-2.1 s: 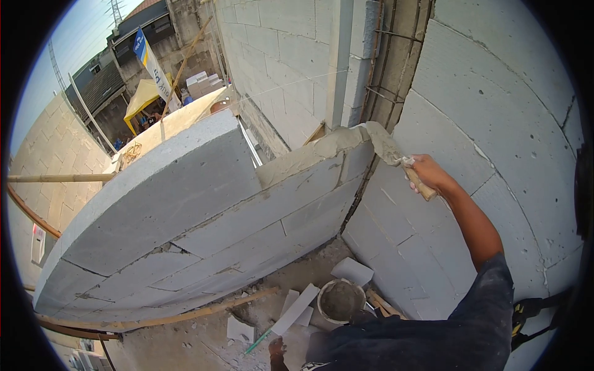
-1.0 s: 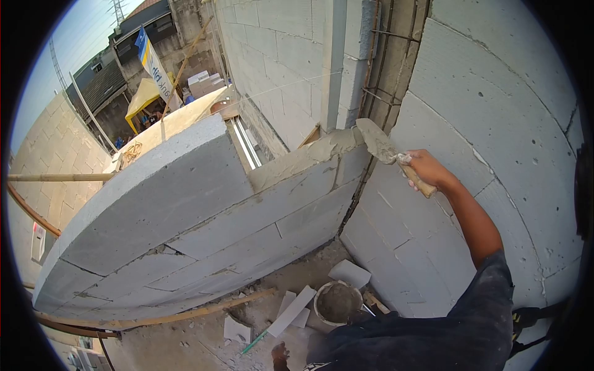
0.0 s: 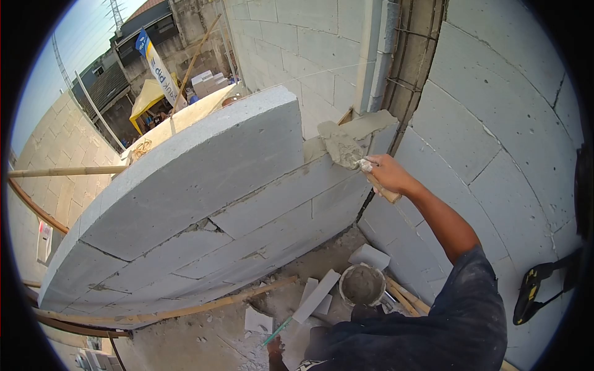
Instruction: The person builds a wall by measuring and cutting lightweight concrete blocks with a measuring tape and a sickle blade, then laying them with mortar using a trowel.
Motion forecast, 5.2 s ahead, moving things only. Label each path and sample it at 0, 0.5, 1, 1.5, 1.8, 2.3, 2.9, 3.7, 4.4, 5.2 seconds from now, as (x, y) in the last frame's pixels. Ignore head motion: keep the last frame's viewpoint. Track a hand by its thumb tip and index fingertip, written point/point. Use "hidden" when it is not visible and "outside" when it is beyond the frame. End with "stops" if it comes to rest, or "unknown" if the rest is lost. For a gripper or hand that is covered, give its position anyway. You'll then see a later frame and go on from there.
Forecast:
wooden-handled trowel: (356, 160) (402, 202) (361, 292) (371, 286) (381, 213) (364, 208) (348, 171) (365, 153) (340, 158) (369, 152)
left hand: (277, 335)/(277, 337) (286, 329)/(284, 332) (300, 361)/(295, 364) (323, 341)/(319, 343) (311, 335)/(307, 339) (287, 328)/(286, 331) (284, 328)/(279, 321) (287, 325)/(287, 316) (285, 327)/(282, 313) (287, 313)/(282, 309)
right hand: (367, 166)/(365, 171) (412, 221)/(411, 216) (364, 298)/(365, 299) (382, 294)/(380, 292) (386, 242)/(389, 226) (370, 238)/(373, 220) (359, 175)/(361, 185) (372, 155)/(374, 166) (346, 159)/(356, 170) (373, 153)/(376, 161)

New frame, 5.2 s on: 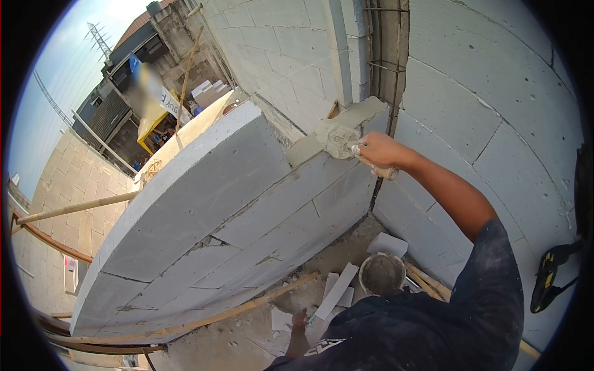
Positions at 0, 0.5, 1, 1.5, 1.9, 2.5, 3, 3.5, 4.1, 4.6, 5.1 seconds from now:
wooden-handled trowel: (353, 148) (403, 121) (388, 83) (407, 127) (360, 151) (370, 235) (394, 249) (279, 16) (322, 86) (315, 107) (273, 88)
left hand: (306, 311)/(302, 308) (310, 316)/(306, 313) (323, 315)/(317, 312) (319, 331)/(321, 335) (302, 346)/(302, 349) (293, 337)/(290, 338) (295, 348)/(292, 349) (318, 317)/(318, 320) (329, 348)/(334, 353) (326, 340)/(329, 344) (329, 346)/(331, 348)
right hand: (357, 149)/(363, 157) (410, 122)/(411, 132) (401, 89)/(405, 86) (404, 150)/(406, 146) (360, 173)/(360, 169) (369, 254)/(373, 242) (394, 268)/(400, 260) (313, 3)/outside (320, 70)/(320, 65) (313, 89)/(316, 87) (276, 77)/(283, 73)

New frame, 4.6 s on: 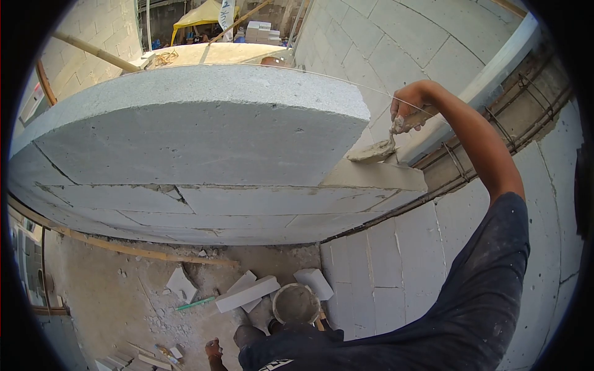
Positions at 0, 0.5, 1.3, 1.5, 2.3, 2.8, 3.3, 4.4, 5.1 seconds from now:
wooden-handled trowel: (386, 146) (372, 94) (305, 322) (287, 308) (318, 302) (323, 209) (357, 223) (358, 212) (384, 192)
left hand: (215, 336)/(216, 341) (215, 343)/(215, 344) (212, 333)/(207, 330) (202, 347)/(195, 343) (225, 333)/(215, 328) (214, 329)/(205, 327) (220, 319)/(210, 317) (220, 317)/(209, 311) (222, 317)/(213, 317)
right hand: (401, 131)/(402, 130) (385, 88)/(393, 91) (303, 337)/(310, 331) (287, 319)/(290, 314) (321, 322)/(318, 316) (298, 259)/(316, 243) (338, 273)/(351, 253) (333, 291)/(356, 255) (382, 226)/(380, 205)

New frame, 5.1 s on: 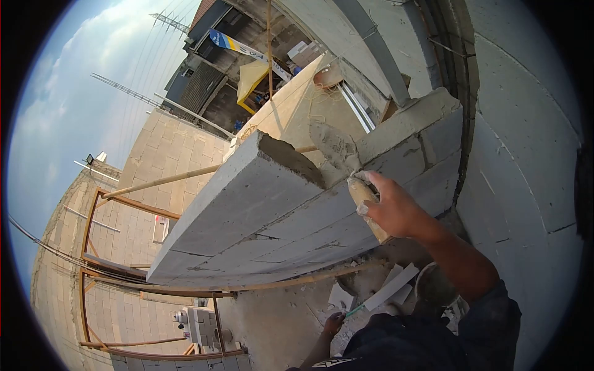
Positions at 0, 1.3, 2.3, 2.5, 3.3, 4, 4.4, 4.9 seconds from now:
wooden-handled trowel: (351, 169) (312, 228) (275, 188) (257, 222) (271, 208) (429, 293) (443, 293) (442, 298)
left hand: (345, 314)/(342, 315) (345, 320)/(341, 321) (348, 317)/(346, 319) (345, 320)/(342, 316) (346, 331)/(345, 333) (351, 345)/(351, 346) (361, 363)/(361, 367) (394, 299)/(386, 283)
right hand: (360, 203)/(365, 179) (324, 287)/(330, 254) (267, 260)/(283, 221) (271, 299)/(279, 255) (264, 283)/(277, 246) (422, 306)/(432, 296) (442, 302)/(448, 302) (450, 308)/(452, 304)

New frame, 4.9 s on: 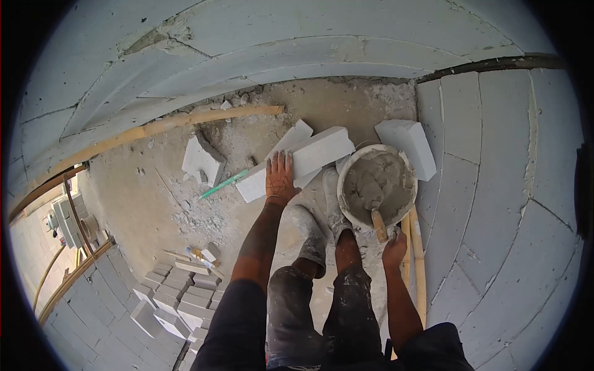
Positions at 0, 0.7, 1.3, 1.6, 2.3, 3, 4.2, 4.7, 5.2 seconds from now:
long cut lightweight concrete block: (297, 163) (264, 246) (404, 310) hidden hidden hidden hidden hidden hidden
left hand: (299, 189)/(286, 156) (266, 300)/(246, 246) outside/(456, 334) unknown
right hand: (393, 236)/(396, 230) (419, 298)/(429, 286) outside/(480, 350) unknown

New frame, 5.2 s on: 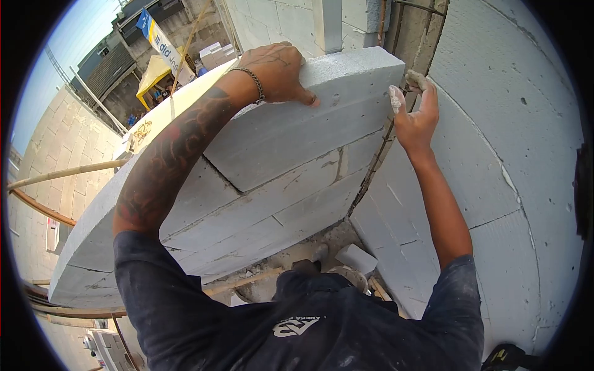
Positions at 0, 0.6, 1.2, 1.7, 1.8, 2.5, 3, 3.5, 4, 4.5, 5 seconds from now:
long cut lightweight concrete block: (311, 116) (293, 113) (302, 116) (331, 134) (337, 140) (302, 108) (297, 116) stops
thin white guide string: hidden hidden hidden hidden hidden hidden hidden (258, 70) (262, 73) (281, 65) (296, 59)
left hand: (313, 109)/(280, 74) (196, 161)/(174, 134) (214, 153)/(193, 125) (218, 163)/(201, 141) (219, 166)/(201, 146) (213, 156)/(190, 129) (200, 113)/(179, 140) (194, 109)/(190, 118) (197, 109)/(193, 113) (224, 92)/(222, 93) (237, 81)/(233, 85)
right hand: (382, 92)/(402, 74) (380, 104)/(391, 96) (386, 104)/(384, 100) (400, 125)/(412, 114) (405, 129)/(414, 118) (375, 6)/(370, 17) (350, 14)/(344, 23) (346, 11)/(337, 22) (344, 30)/(339, 32) (347, 28)/(343, 34) (362, 27)/(356, 24)

